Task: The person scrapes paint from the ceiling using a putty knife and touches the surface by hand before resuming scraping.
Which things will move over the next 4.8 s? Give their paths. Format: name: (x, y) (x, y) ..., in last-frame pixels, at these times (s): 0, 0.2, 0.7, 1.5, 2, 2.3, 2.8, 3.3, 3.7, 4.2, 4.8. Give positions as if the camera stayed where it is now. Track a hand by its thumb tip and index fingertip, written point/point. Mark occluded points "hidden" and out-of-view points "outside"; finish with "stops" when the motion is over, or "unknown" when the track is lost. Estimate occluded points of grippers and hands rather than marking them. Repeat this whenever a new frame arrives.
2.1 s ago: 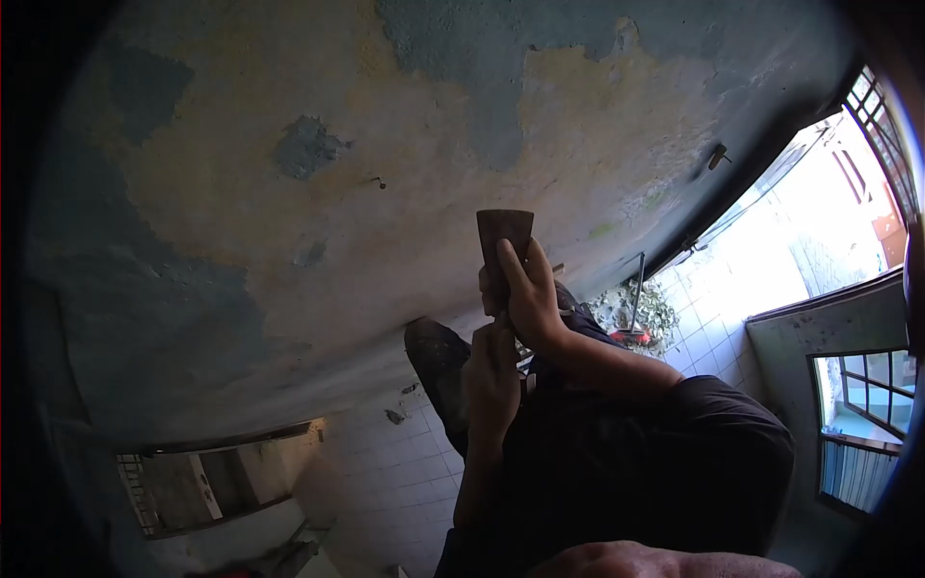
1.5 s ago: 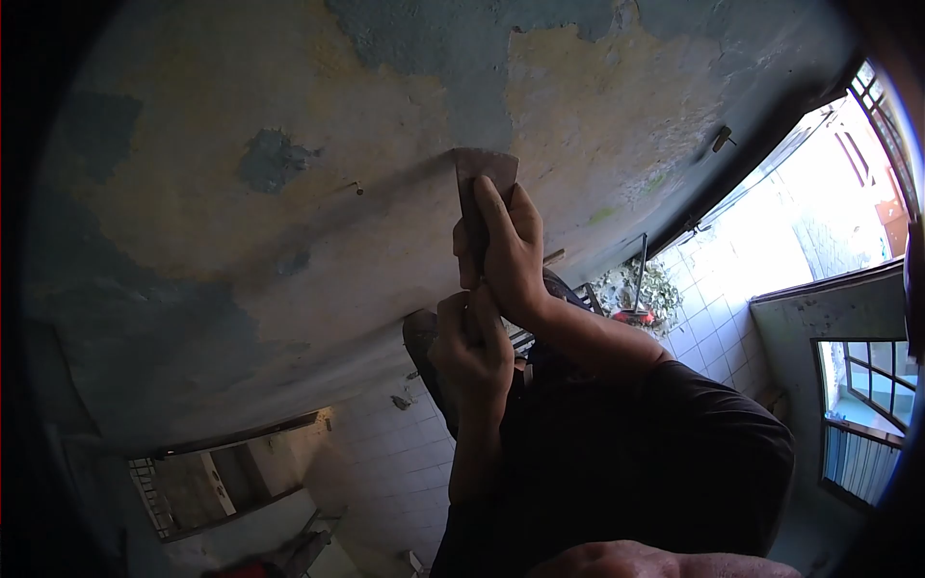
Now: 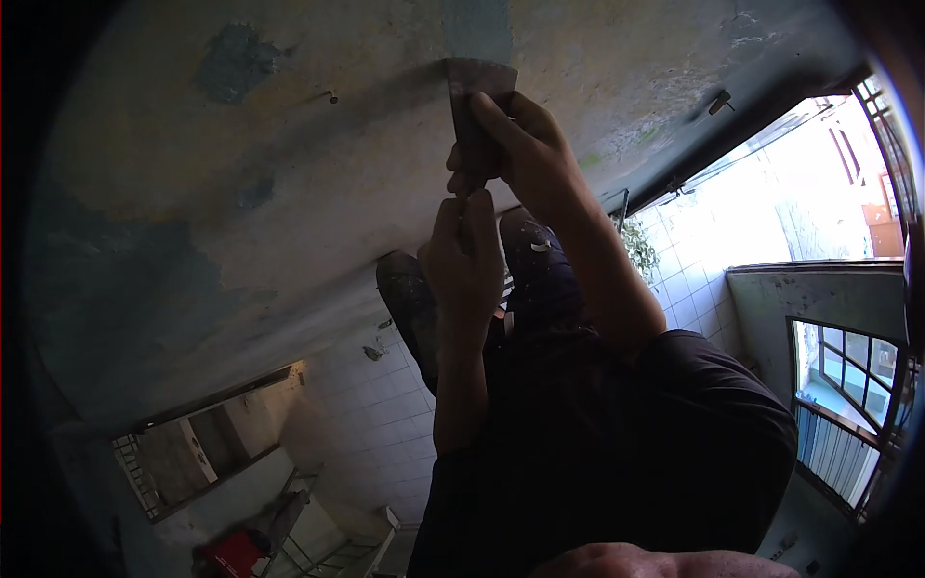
metal putty knife: (476, 137) (482, 139) (482, 141) (461, 137) (445, 132) (482, 123) (452, 132) (506, 74) (463, 128) (456, 133) (462, 124)
left hand: (479, 199)/(478, 212) (498, 197)/(495, 216) (494, 203)/(486, 217) (459, 196)/(450, 209) (430, 191)/(425, 215) (481, 196)/(474, 207) (448, 199)/(441, 213) (483, 156)/(468, 176) (468, 201)/(461, 210) (455, 197)/(448, 205) (469, 180)/(465, 194)
right hand: (483, 97)/(465, 112) (489, 95)/(470, 112) (496, 99)/(479, 118) (477, 91)/(468, 110) (467, 89)/(449, 115) (502, 79)/(486, 101) (475, 84)/(457, 110) (535, 38)/(507, 60) (483, 83)/(469, 107) (479, 84)/(464, 109) (483, 70)/(467, 97)

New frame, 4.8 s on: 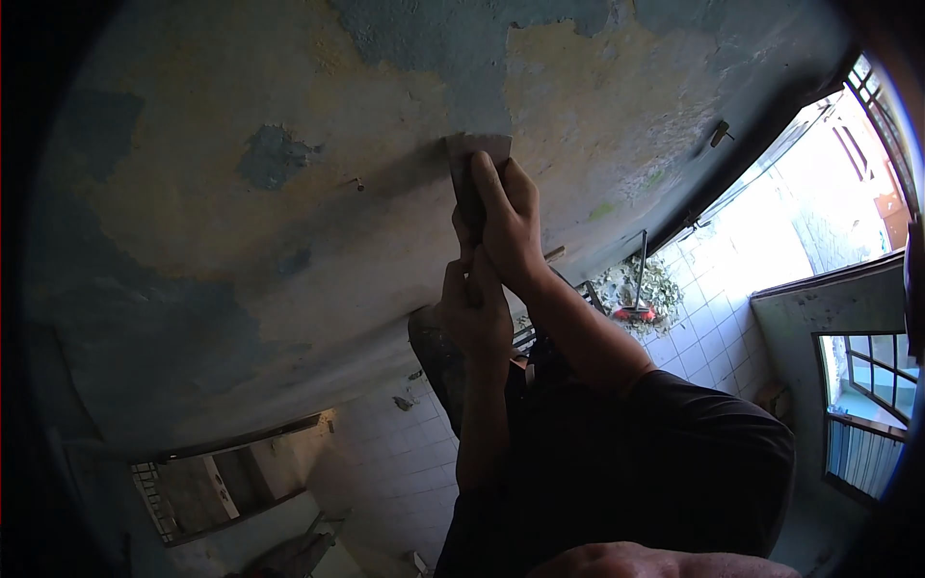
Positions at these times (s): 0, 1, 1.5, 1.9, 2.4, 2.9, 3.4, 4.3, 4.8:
metal putty knife: (470, 201) (473, 204) (462, 195) (513, 172) (475, 199) (472, 197) (473, 193) (484, 180) (476, 185)
left hand: (480, 251)/(478, 262) (493, 263)/(489, 270) (461, 253)/(465, 269) (521, 240)/(519, 258) (487, 260)/(491, 285) (480, 254)/(485, 278) (482, 251)/(481, 250) (509, 236)/(495, 218) (491, 246)/(483, 233)
right hand: (482, 152)/(472, 177) (483, 160)/(474, 181) (472, 151)/(460, 169) (529, 131)/(515, 154) (487, 156)/(479, 181) (488, 150)/(476, 177) (486, 148)/(473, 173) (495, 139)/(482, 159) (488, 143)/(471, 163)

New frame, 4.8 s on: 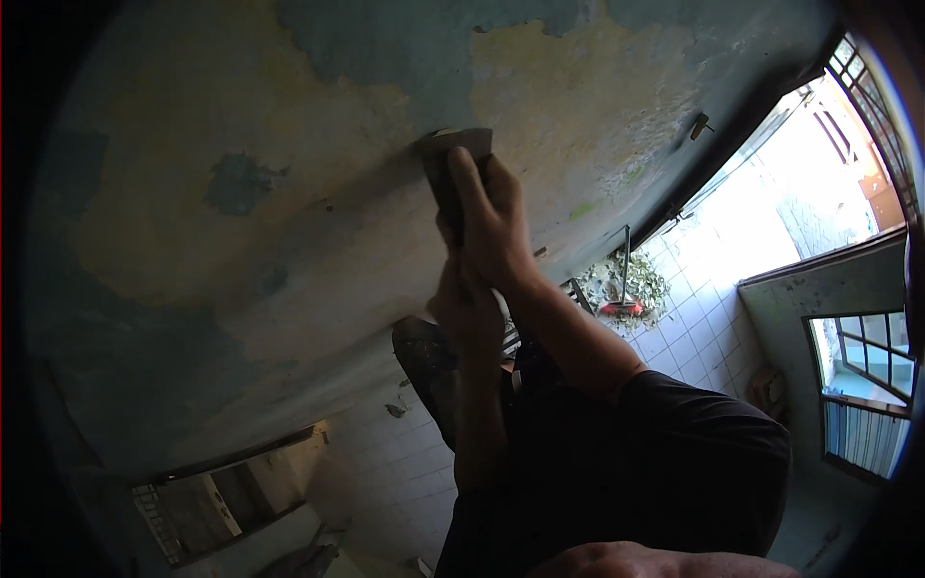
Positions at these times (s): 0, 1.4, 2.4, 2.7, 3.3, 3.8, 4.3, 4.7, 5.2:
metal putty knife: (449, 195) (463, 199) (524, 156) (458, 202) (449, 197) (454, 200) (457, 200) (470, 192) (473, 189)
left hand: (468, 256)/(460, 242) (482, 260)/(484, 263) (539, 224)/(534, 228) (489, 266)/(481, 249) (477, 257)/(477, 249) (483, 253)/(487, 245) (493, 251)/(494, 244) (531, 236)/(526, 239) (560, 241)/(539, 237)
right hand: (458, 153)/(442, 173) (471, 157)/(455, 177) (540, 114)/(523, 138) (466, 158)/(452, 179) (452, 150)/(440, 170) (455, 155)/(447, 177) (453, 156)/(446, 174) (463, 157)/(461, 172) (464, 157)/(469, 176)

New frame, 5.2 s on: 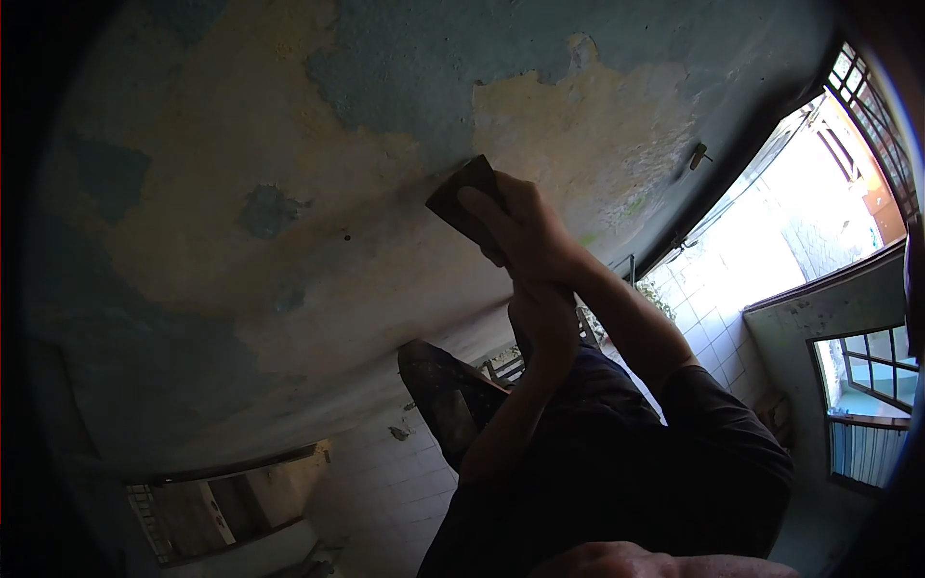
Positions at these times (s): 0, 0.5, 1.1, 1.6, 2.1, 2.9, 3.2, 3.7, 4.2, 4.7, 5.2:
metal putty knife: (476, 224) (477, 235) (452, 239) (469, 193) (513, 225) (500, 216) (504, 220) (501, 221) (495, 162) (502, 218) (505, 195)
left hand: (557, 273)/(537, 268) (511, 281)/(511, 276) (488, 289)/(479, 276) (507, 249)/(496, 239) (534, 281)/(521, 267) (513, 273)/(508, 263) (525, 272)/(518, 266) (517, 276)/(514, 270) (509, 234)/(503, 231) (517, 273)/(513, 262) (519, 254)/(518, 254)
right hand: (465, 196)/(470, 213) (480, 197)/(473, 216) (453, 201)/(445, 220) (464, 160)/(457, 181) (524, 186)/(512, 202) (511, 179)/(497, 196) (513, 180)/(500, 197) (511, 182)/(496, 199) (510, 116)/(493, 141) (511, 178)/(497, 194) (516, 153)/(505, 177)

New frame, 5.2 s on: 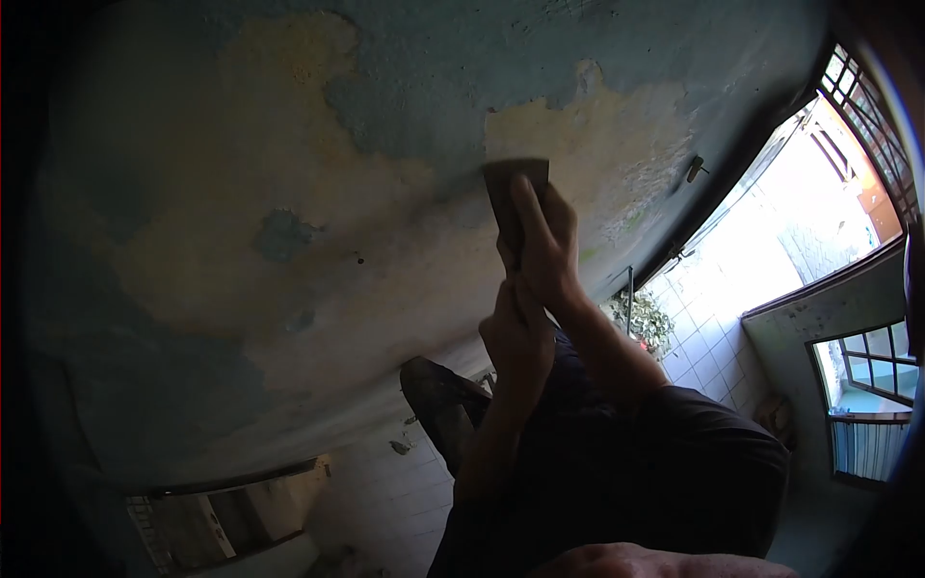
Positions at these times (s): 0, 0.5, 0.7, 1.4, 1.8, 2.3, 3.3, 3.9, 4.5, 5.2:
metal putty knife: (510, 218) (505, 235) (501, 185) (472, 248) (455, 258) (443, 261) (452, 265) (438, 254) stops
left hand: (524, 276)/(523, 275) (523, 285)/(519, 275) (520, 256)/(515, 248) (498, 299)/(498, 291) (478, 314)/(479, 304) (466, 315)/(467, 309) (467, 327)/(466, 356) (433, 319)/(428, 351) (448, 322)/(455, 351) (448, 318)/(455, 334)
right hand: (522, 178)/(510, 201) (514, 195)/(503, 213) (515, 147)/(502, 170) (477, 207)/(467, 223) (458, 219)/(452, 242) (447, 221)/(444, 246) (462, 225)/(454, 250) (457, 211)/(439, 239) (458, 211)/(450, 245) (458, 204)/(440, 227)

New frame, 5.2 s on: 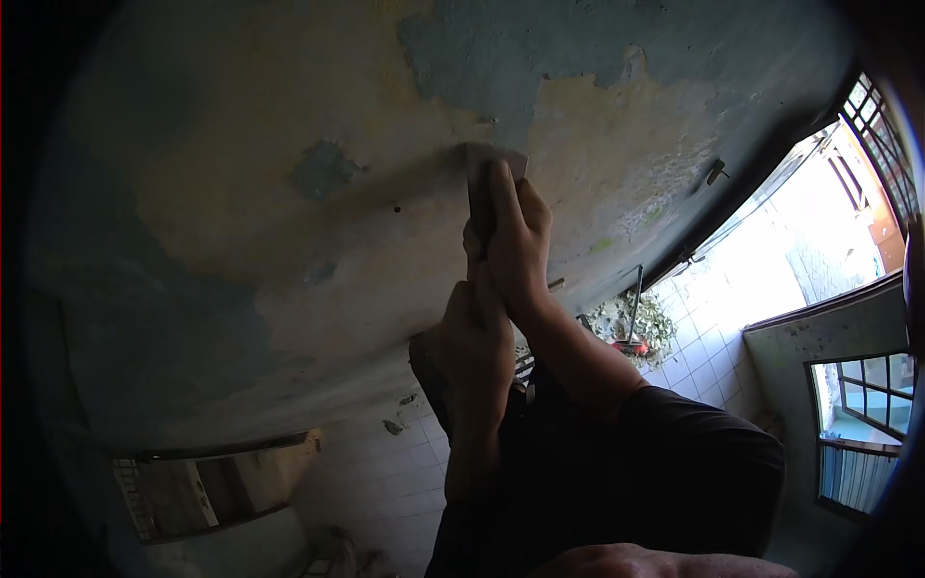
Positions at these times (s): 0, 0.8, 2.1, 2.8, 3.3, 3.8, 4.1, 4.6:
metal putty knife: (483, 207) (481, 196) (486, 179) (587, 141) (521, 189) (513, 181) (552, 131) (557, 158)
left hand: (481, 276)/(483, 295) (491, 248)/(494, 254) (495, 242)/(503, 268) (558, 216)/(550, 242) (534, 265)/(529, 281) (510, 249)/(509, 271) (552, 212)/(546, 229) (569, 232)/(568, 247)
right hand: (505, 161)/(484, 184) (495, 138)/(481, 174) (497, 126)/(483, 163) (610, 104)/(587, 139) (542, 144)/(528, 175) (539, 136)/(519, 159) (574, 85)/(556, 116) (576, 116)/(554, 137)

